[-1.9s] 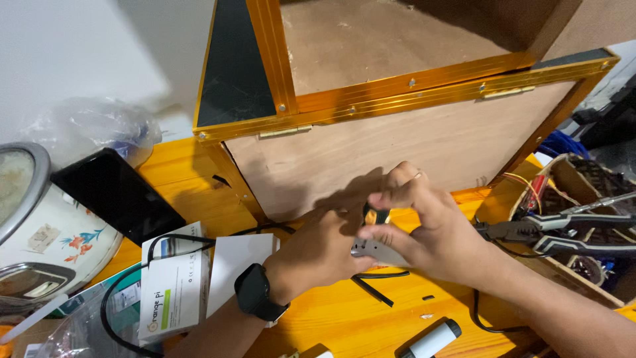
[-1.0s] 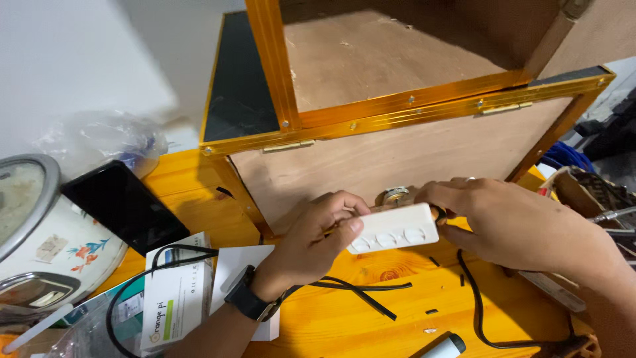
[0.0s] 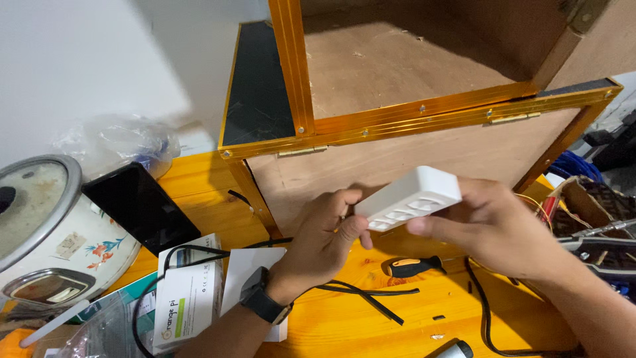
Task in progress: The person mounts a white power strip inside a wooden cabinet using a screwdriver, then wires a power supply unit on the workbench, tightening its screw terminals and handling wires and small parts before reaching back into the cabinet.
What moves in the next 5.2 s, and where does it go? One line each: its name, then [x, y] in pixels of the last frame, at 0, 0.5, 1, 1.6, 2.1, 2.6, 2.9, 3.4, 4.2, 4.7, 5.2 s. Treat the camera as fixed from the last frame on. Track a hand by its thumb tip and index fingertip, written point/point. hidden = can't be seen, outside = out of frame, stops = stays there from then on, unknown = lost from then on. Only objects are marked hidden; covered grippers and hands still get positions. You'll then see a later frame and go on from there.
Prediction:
white power strip with black cord: [407, 199] [498, 120] [515, 70] [345, 27] [328, 59] [361, 58] stops
left hand: [362, 220]/[368, 207] [360, 221]/[354, 206] [266, 224]/[262, 215] [366, 183]/[344, 139] [368, 130]/[335, 95] [426, 185]/[414, 128] [423, 230]/[424, 185] [391, 251]/[390, 250] [396, 266]/[400, 249] [400, 270]/[411, 251] [438, 323]/[451, 297]
right hand: [415, 229]/[401, 206] [502, 151]/[490, 118] [525, 104]/[517, 57] [361, 18]/[381, 25] [363, 59]/[346, 51] [479, 138]/[467, 116] [479, 212]/[468, 203] [487, 237]/[460, 227] [480, 244]/[440, 223] [475, 252]/[474, 250] [461, 226]/[461, 229]

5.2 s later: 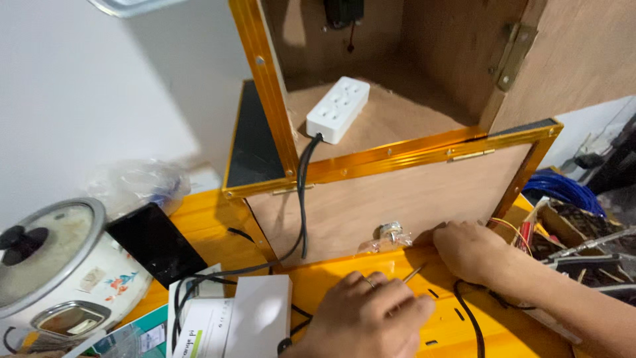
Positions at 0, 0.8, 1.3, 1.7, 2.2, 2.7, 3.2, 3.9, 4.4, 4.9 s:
white power strip with black cord: [338, 109] [333, 117] [334, 121] [337, 119] [340, 109] [343, 115] [337, 102] [330, 110] [329, 108] [315, 115]
black and orange screwdriver: [410, 286] [410, 286] [410, 286] [410, 286] [410, 286] [410, 286] [410, 286] [373, 302] [437, 30] [333, 25]
left hand: [411, 331]/[421, 306] [304, 209]/[310, 188] [307, 144]/[296, 117] [325, 121]/[305, 118] [339, 152]/[336, 118] [322, 150]/[321, 155] [326, 134]/[327, 135] [316, 195]/[326, 142] [326, 180]/[332, 127] [332, 180]/[334, 127]
right hand: [447, 246]/[448, 249] [342, 92]/[340, 80] [341, 104]/[335, 92] [342, 102]/[330, 96] [353, 82]/[350, 70] [348, 92]/[342, 87] [399, 159]/[390, 146] [387, 310]/[372, 292] [432, 77]/outside [344, 59]/[326, 2]

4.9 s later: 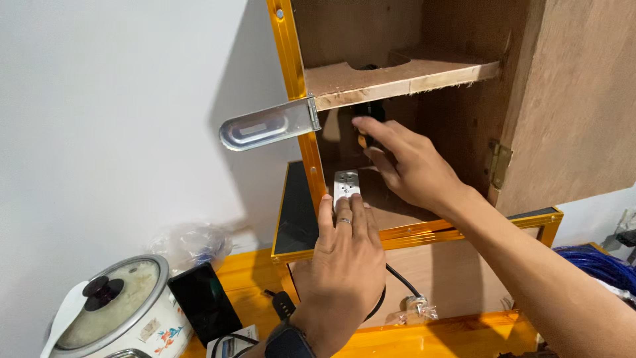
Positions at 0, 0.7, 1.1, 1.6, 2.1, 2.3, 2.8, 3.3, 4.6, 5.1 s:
black and orange screwdriver: [365, 134] [359, 117] [351, 116] [349, 119] [358, 117] [353, 122] [351, 123] [351, 118] [358, 121] [357, 121]
metal screwdriver shaft: hidden [353, 156] [342, 146] [342, 150] [345, 154] [339, 158] [339, 164] [342, 160] [346, 164] [345, 166]
left hand: [362, 247]/[363, 203] [370, 242]/[357, 202] [371, 242]/[356, 203] [369, 240]/[359, 202] [365, 246]/[361, 203] [367, 251]/[361, 207] [371, 250]/[362, 207] [371, 259]/[363, 204] [368, 249]/[358, 206] [368, 247]/[357, 207]
right hand: [372, 155]/[360, 121] [367, 130]/[370, 120] [369, 123]/[356, 106] [354, 116]/[353, 100] [358, 136]/[360, 117] [354, 133]/[356, 109] [351, 137]/[354, 115] [350, 133]/[354, 111] [356, 138]/[358, 123] [356, 137]/[356, 125]

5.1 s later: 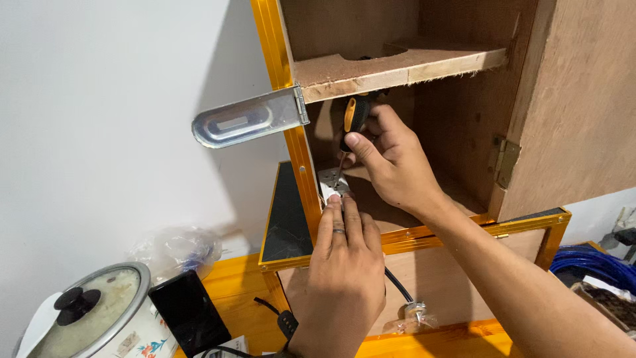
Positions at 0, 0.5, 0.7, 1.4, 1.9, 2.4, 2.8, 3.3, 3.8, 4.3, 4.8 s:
white power strip with black cord: [334, 186] [334, 185] [336, 188] [347, 179] stops
black and orange screwdriver: [352, 119] [352, 117] [382, 130] [404, 233] [387, 272] [451, 315] [442, 334] [443, 340] [441, 329] [433, 351] outside
metal screwdriver shaft: [339, 169] [340, 171] [354, 167] [405, 210] [443, 241] [497, 289] [492, 314] [520, 287] [489, 294] [459, 332] [474, 317]
red-handled screwdriver: hidden hidden hidden [556, 303] [556, 303] hidden hidden hidden hidden hidden [576, 263]
left hand: [365, 257]/[353, 214] [363, 252]/[353, 214] [363, 259]/[354, 213] [425, 255]/[385, 193] [396, 277]/[375, 260] [440, 323]/[464, 297] [453, 343]/[462, 312] [457, 347]/[463, 320] [452, 333]/[458, 310] outside/[422, 349] [458, 357]/[454, 342]
right hand: [351, 137]/[352, 124] [346, 141]/[348, 134] [366, 152]/[364, 133] [426, 238]/[425, 213] [477, 244]/[468, 231] [532, 291]/[510, 277] [553, 336]/[500, 307] [528, 291]/[521, 279] [477, 304]/[476, 301] [573, 311]/[569, 308] [590, 262]/[588, 246]

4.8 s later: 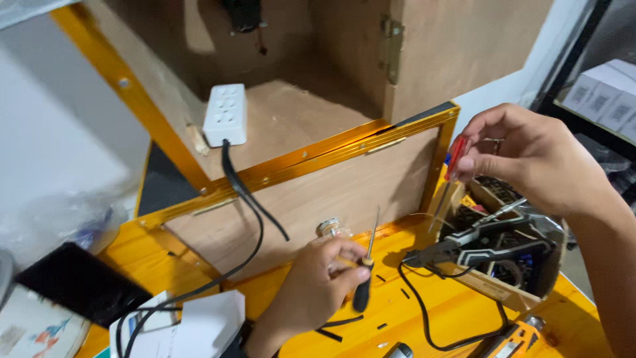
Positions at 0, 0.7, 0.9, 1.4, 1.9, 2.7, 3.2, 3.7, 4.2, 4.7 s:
black and orange screwdriver: [364, 281] [329, 285] [315, 279] [317, 304] [317, 304] [317, 304] [317, 304] [317, 304] [317, 304] hidden
metal screwdriver shaft: [374, 233] [348, 242] [329, 259] [350, 293] [350, 293] [350, 293] [350, 293] [350, 293] [350, 293] hidden
red-handled screwdriver: [454, 162] [355, 190] [343, 159] [257, 32] outside [168, 21] [149, 25] [158, 25] [161, 24] [144, 10]
left hand: [362, 273]/[360, 259] [336, 279]/[333, 264] [321, 281]/[317, 269] [186, 216]/[180, 184] [227, 178]/[211, 130] [228, 174]/[216, 135] [320, 153]/[252, 135] [308, 135]/[244, 126] [296, 132]/[243, 131] [297, 141]/[247, 137]
right hand: [468, 159]/[467, 144] [374, 187]/[359, 164] [362, 146]/[354, 121] [280, 38]/outside [221, 27]/outside [184, 47]/[171, 15] [174, 54]/[161, 33] [183, 51]/[165, 23] [190, 48]/[172, 27] [173, 36]/[156, 18]

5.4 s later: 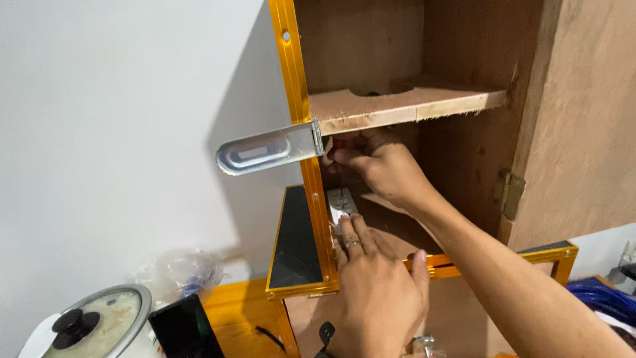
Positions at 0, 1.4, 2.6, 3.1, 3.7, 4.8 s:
right hand: [339, 156]/[332, 143] [335, 164]/[328, 150] [345, 154]/[337, 142] [343, 154]/[332, 138] [357, 156]/[352, 142] [344, 155]/[340, 140]

